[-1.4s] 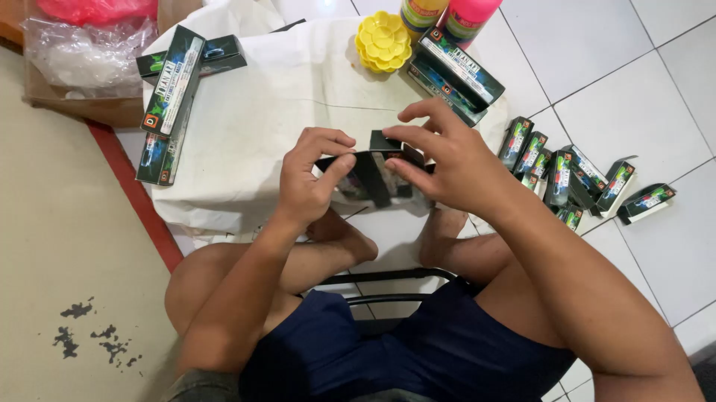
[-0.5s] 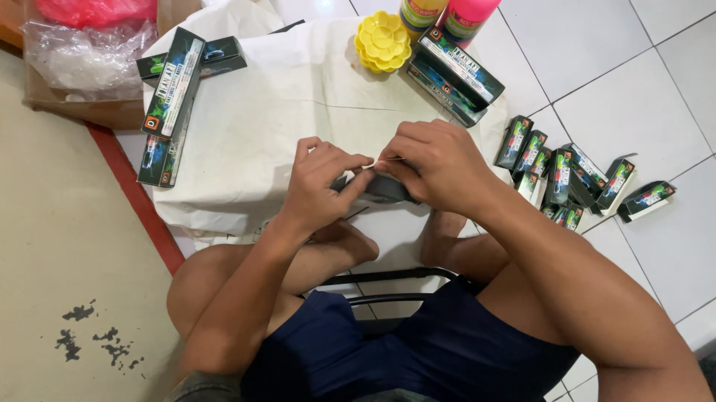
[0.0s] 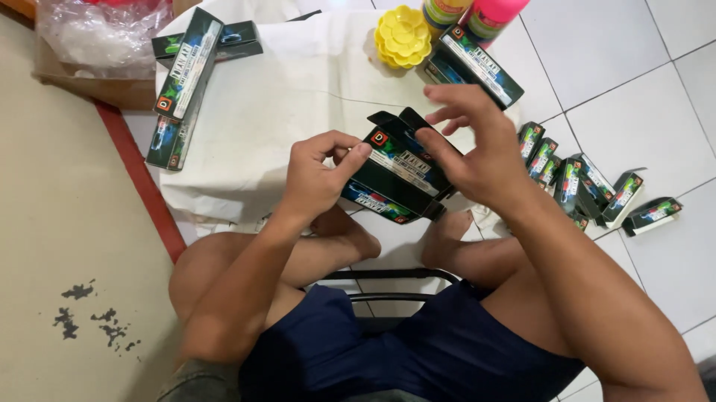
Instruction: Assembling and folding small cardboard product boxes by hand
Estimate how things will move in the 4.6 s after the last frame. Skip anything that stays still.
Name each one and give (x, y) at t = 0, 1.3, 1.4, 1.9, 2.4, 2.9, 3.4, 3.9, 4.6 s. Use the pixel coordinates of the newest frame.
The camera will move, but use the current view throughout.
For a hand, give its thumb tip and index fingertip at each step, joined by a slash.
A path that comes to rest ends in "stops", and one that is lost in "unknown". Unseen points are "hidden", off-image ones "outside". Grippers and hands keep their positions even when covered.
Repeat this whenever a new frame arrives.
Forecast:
dark green printed cardboard box with white interior: (394, 173) (393, 180) (384, 173) (393, 170) (385, 158) (404, 169) (413, 159) (412, 177) (408, 170)
left hand: (366, 148)/(366, 149) (376, 160)/(380, 158) (355, 143)/(357, 140) (349, 138)/(339, 113) (332, 131)/(333, 141) (382, 164)/(379, 151) (378, 150)/(375, 155) (383, 155)/(392, 157) (371, 143)/(378, 129)
right hand: (418, 133)/(433, 89) (394, 162)/(397, 137) (400, 159)/(398, 117) (409, 139)/(415, 139) (437, 133)/(435, 122) (435, 138)/(437, 138) (439, 127)/(443, 93) (425, 140)/(421, 131) (422, 138)/(420, 128)

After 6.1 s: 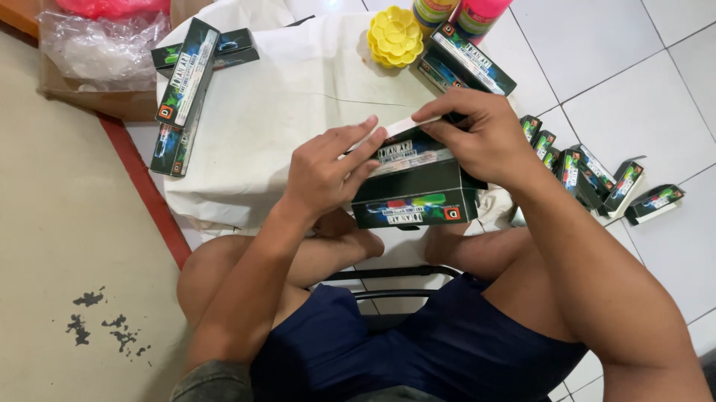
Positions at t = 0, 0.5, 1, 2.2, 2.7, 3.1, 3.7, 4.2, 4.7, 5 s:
dark green printed cardboard box with white interior: (412, 176) (399, 172) (396, 199) (423, 181) (396, 176) (382, 186) (383, 173) (388, 180) (400, 188) (407, 179)
left hand: (379, 159)/(388, 132) (361, 144)/(365, 142) (378, 162)/(379, 163) (387, 164)/(373, 178) (386, 166)/(388, 168) (369, 151)/(372, 151) (358, 147)/(358, 144) (358, 140)/(365, 142) (374, 155)/(376, 145) (375, 159)/(377, 136)
right hand: (424, 121)/(417, 113) (413, 143)/(411, 126) (389, 168)/(396, 172) (416, 131)/(425, 105) (398, 148)/(401, 148) (387, 151)/(388, 121) (393, 144)/(402, 149) (387, 152)/(393, 146) (392, 162)/(391, 118) (402, 156)/(405, 143)

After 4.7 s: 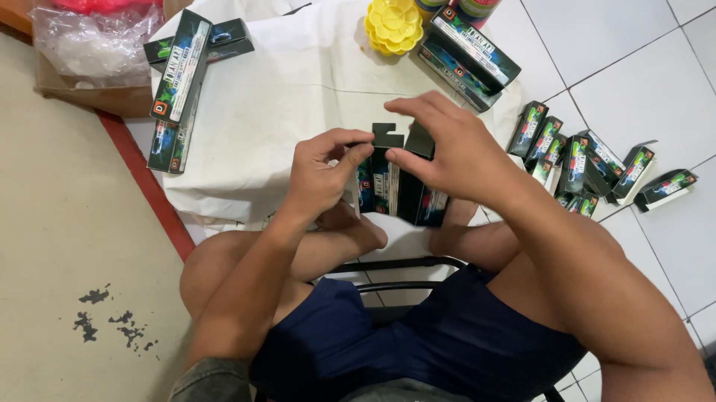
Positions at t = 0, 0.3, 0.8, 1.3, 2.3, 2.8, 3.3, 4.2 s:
dark green printed cardboard box with white interior: (397, 181) (404, 171) (392, 190) (388, 187) (380, 170) (399, 155) (376, 168) (396, 159)
left hand: (370, 147)/(371, 136) (370, 152)/(371, 128) (356, 140)/(365, 137) (371, 157)/(381, 146) (351, 135)/(353, 133) (354, 141)/(352, 126) (352, 133)/(353, 115) (365, 130)/(370, 108)
right hand: (388, 154)/(386, 108) (398, 148)/(400, 135) (389, 167)/(390, 140) (395, 152)/(405, 151) (373, 134)/(370, 126) (409, 126)/(411, 93) (392, 143)/(387, 133) (402, 123)/(407, 115)

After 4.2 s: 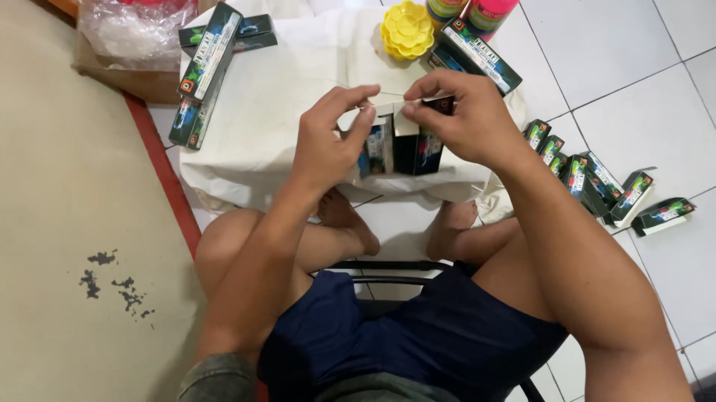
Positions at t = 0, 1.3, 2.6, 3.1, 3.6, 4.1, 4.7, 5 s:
dark green printed cardboard box with white interior: (398, 141) (402, 134) (359, 120) (364, 133) (361, 124) (381, 109) (370, 133) (364, 131)
left hand: (372, 109)/(378, 90) (387, 105)/(387, 101) (335, 100)/(330, 57) (342, 103)/(334, 68) (334, 108)/(329, 65) (356, 128)/(359, 140) (344, 110)/(354, 108) (354, 122)/(358, 122)
right hand: (406, 109)/(412, 102) (405, 112)/(406, 84) (388, 72)/(390, 69) (403, 94)/(406, 69) (400, 80)/(395, 61) (402, 68)/(404, 80) (372, 105)/(373, 88) (360, 123)/(364, 120)

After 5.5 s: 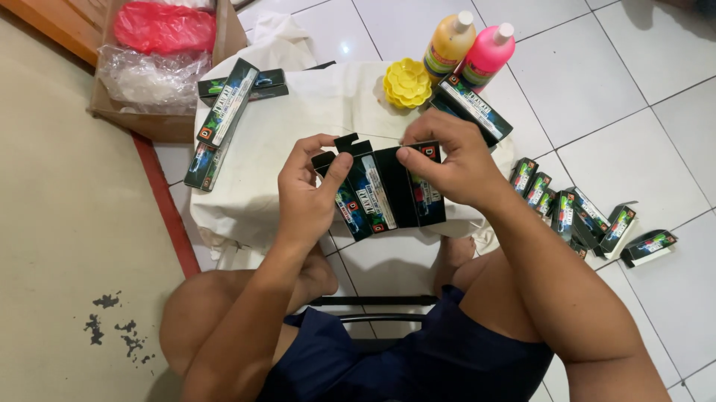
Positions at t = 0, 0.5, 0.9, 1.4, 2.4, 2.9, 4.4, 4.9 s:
dark green printed cardboard box with white interior: (386, 186) (383, 172) (386, 185) (377, 147) (400, 153) (378, 130) (396, 131) (391, 157)
left hand: (347, 157)/(339, 141) (348, 156)/(344, 154) (349, 162)/(349, 153) (319, 147)/(318, 144) (337, 147)/(337, 148) (307, 142)/(310, 142) (329, 148)/(330, 145) (327, 153)/(323, 146)
right hand: (396, 150)/(405, 149) (399, 142)/(403, 107) (393, 152)/(392, 144) (452, 97)/(471, 62) (470, 124)/(483, 113) (450, 136)/(458, 123) (468, 126)/(475, 126) (470, 136)/(467, 129)

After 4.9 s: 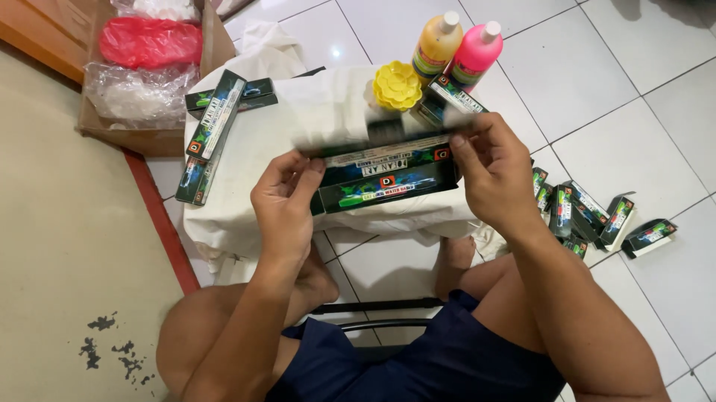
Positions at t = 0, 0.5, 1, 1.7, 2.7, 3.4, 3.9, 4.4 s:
dark green printed cardboard box with white interior: (383, 165) (387, 183) (395, 160) (384, 153) (384, 154) (347, 131) (357, 142) (363, 150)
left hand: (317, 164)/(313, 157) (316, 167)/(320, 161) (295, 181)/(328, 145) (317, 183)/(319, 152) (319, 183)/(313, 134) (322, 165)/(319, 149) (323, 170)/(334, 154) (326, 175)/(335, 149)
right hand: (461, 140)/(458, 134) (457, 145)/(441, 137) (482, 149)/(470, 148) (461, 139)/(477, 135) (457, 143)/(463, 117) (412, 164)/(439, 130) (416, 160)/(442, 136) (412, 165)/(432, 135)

